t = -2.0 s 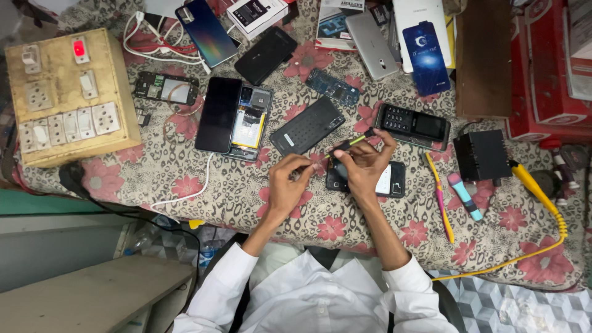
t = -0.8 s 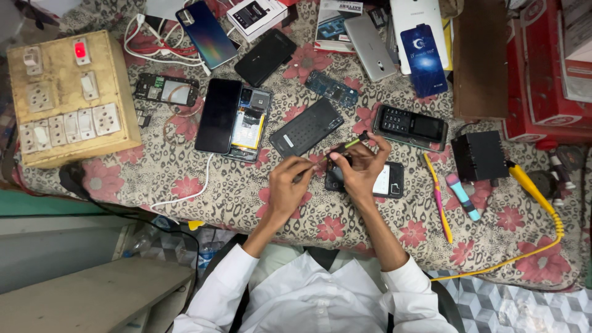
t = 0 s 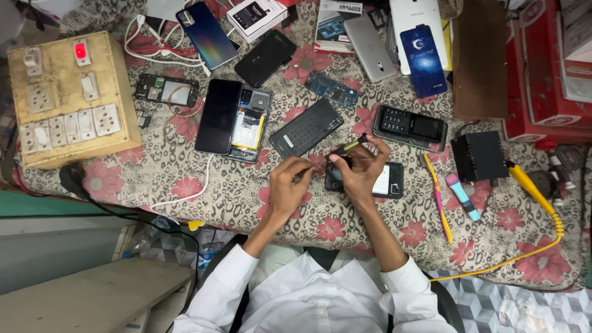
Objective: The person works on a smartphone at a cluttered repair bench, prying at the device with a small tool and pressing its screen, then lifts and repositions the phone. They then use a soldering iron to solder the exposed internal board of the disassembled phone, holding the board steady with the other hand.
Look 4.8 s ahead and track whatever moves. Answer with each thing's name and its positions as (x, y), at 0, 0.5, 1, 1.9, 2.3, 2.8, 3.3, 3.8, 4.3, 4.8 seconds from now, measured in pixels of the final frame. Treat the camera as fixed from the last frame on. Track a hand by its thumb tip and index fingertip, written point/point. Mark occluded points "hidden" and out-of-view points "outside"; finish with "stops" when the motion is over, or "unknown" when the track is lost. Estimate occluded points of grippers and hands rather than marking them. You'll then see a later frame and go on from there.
black and yellow-green precision screwdriver: (348, 147) (348, 147) (348, 146) (361, 171) (358, 172) (355, 174) (351, 181) (344, 185) (338, 186) (343, 183)
left hand: (311, 168)/(312, 162) (311, 168)/(313, 163) (315, 168)/(313, 162) (330, 198)/(330, 154) (331, 198)/(331, 154) (331, 198)/(331, 155) (330, 195)/(330, 155) stops
right hand: (334, 154)/(366, 135) (333, 154)/(367, 134) (333, 153)/(366, 134) (347, 180)/(379, 162) (346, 181)/(375, 163) (342, 182)/(369, 167) (339, 188)/(365, 175) (331, 190)/(350, 184) (329, 190)/(341, 185) (329, 185)/(349, 173)

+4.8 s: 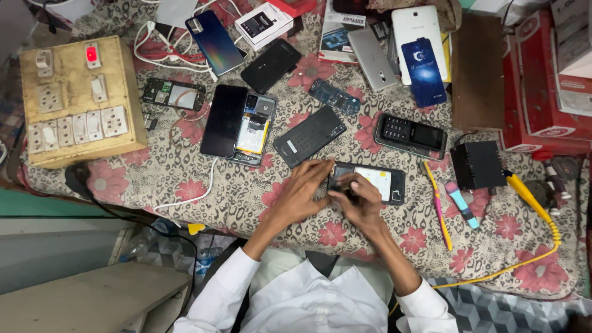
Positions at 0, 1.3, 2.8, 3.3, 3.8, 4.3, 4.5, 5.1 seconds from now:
black and yellow-green precision screwdriver: (344, 189) (340, 187) (326, 189) (332, 192) (336, 189) (334, 188) (341, 188) (332, 191)
left hand: (327, 200)/(330, 159) (327, 197)/(329, 153) (321, 194)/(327, 151) (319, 196)/(326, 147) (327, 197)/(324, 148) stops
right hand: (329, 191)/(350, 179) (329, 189)/(345, 182) (324, 196)/(330, 192) (322, 194)/(338, 192) (332, 195)/(346, 191) (330, 194)/(342, 187) (325, 187)/(351, 178) (326, 194)/(341, 192)

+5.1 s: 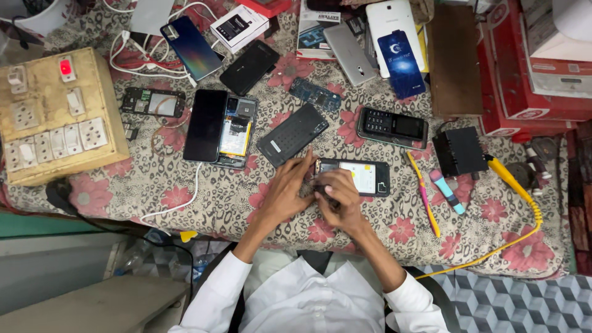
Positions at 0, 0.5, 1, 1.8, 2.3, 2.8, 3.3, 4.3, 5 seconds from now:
black and yellow-green precision screwdriver: (322, 189) (318, 187) (316, 186) (417, 161) (412, 165) (388, 145) (331, 99) (324, 99) (378, 158)
left hand: (314, 195)/(308, 145) (311, 197)/(308, 147) (310, 197)/(308, 148) (318, 197)/(307, 147) (317, 200)/(315, 158) (325, 196)/(319, 164) (327, 196)/(321, 163) (326, 196)/(321, 164) (325, 188)/(326, 172)
right hand: (317, 192)/(330, 189) (314, 192)/(322, 188) (314, 190)/(322, 186) (398, 159)/(452, 154) (389, 164)/(434, 158) (366, 151)/(409, 132) (318, 102)/(345, 74) (311, 102)/(339, 72) (365, 163)/(403, 143)

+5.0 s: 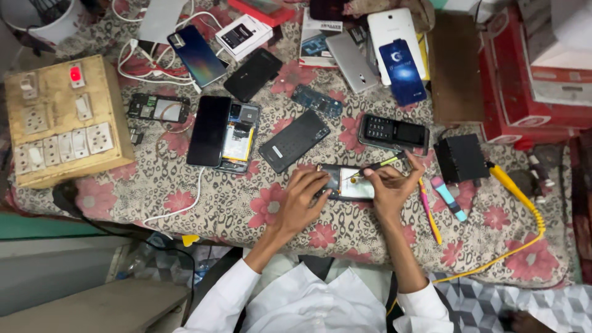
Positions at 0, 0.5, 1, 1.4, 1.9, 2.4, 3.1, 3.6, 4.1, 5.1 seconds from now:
black and yellow-green precision screwdriver: (380, 165) (366, 174) stops
left hand: (327, 193)/(328, 177) (325, 196)/(327, 184) stops
right hand: (367, 169)/(405, 150) (353, 179)/(390, 162) (352, 179)/(388, 162) (352, 179)/(387, 163) (351, 179)/(386, 162) (351, 178)/(383, 162) (346, 181)/(380, 163) (352, 179)/(389, 162) (350, 179)/(387, 164) (351, 180)/(387, 167)

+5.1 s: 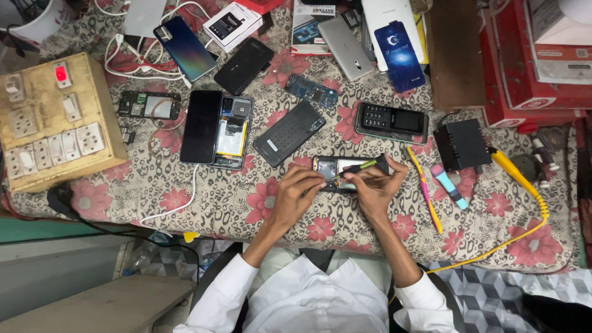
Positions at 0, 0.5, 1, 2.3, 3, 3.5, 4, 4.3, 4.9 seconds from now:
black and yellow-green precision screwdriver: (362, 166) (359, 167) (358, 168) (424, 166) (425, 179) (430, 183) (425, 194) (425, 194) (420, 195)
left hand: (321, 186)/(322, 179) (321, 185)/(322, 180) (321, 185)/(322, 180) (338, 198)/(325, 152) (334, 198)/(325, 159) stops
right hand: (349, 170)/(385, 156) (347, 171)/(384, 156) (347, 171)/(383, 156) (411, 167)/(455, 158) (414, 179)/(455, 180) (416, 183)/(460, 182) (409, 193)/(451, 193) (410, 194)/(450, 195) (406, 196)/(441, 196)

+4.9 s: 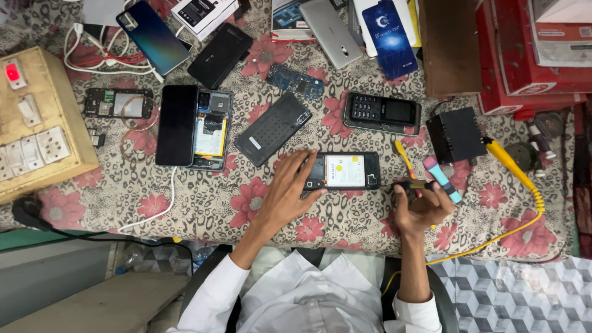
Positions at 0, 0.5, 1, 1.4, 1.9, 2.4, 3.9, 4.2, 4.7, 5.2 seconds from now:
black and yellow-green precision screwdriver: (413, 185) (406, 186) (400, 190) (404, 189) (399, 185) (403, 175) (400, 177) stops
right hand: (398, 186)/(434, 186) (394, 189)/(425, 186) (384, 193)/(413, 189) (389, 189)/(424, 191) (387, 184)/(417, 184) (392, 176)/(421, 171) (385, 176)/(418, 175) (390, 180)/(410, 177) stops

